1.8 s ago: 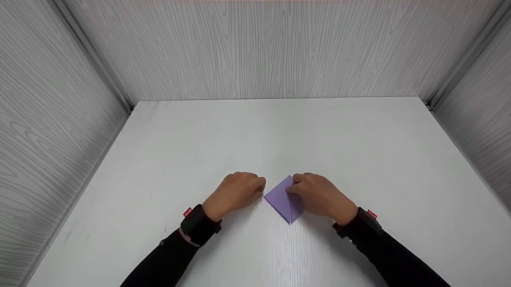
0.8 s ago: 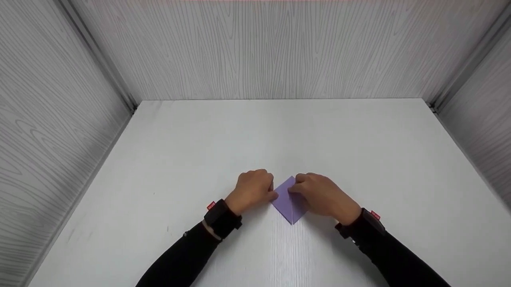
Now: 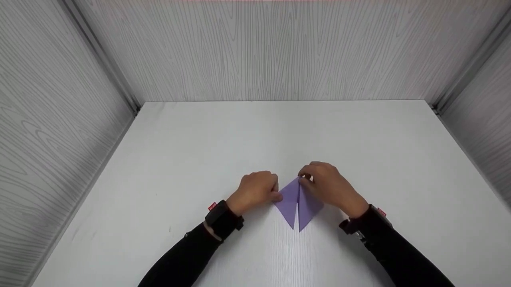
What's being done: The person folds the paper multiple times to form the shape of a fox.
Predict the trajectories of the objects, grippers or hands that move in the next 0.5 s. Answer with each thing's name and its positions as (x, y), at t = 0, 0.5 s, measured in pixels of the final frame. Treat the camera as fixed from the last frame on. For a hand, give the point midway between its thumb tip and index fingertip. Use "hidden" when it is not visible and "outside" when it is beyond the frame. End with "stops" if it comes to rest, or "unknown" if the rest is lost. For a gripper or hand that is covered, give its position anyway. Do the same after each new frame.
purple folded paper: (299, 203) (300, 189)
left hand: (273, 193) (273, 173)

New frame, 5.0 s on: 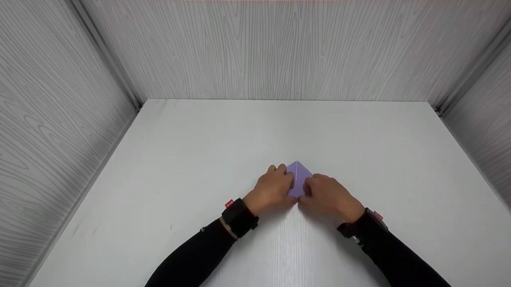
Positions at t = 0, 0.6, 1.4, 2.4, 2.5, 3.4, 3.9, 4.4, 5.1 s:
left hand: (287, 189) (287, 190) (288, 190) (288, 190) (288, 190) (287, 189) (294, 189) (287, 188) (271, 177)
right hand: (303, 193) (306, 192) (314, 185) (324, 175) (317, 175) (298, 184) stops

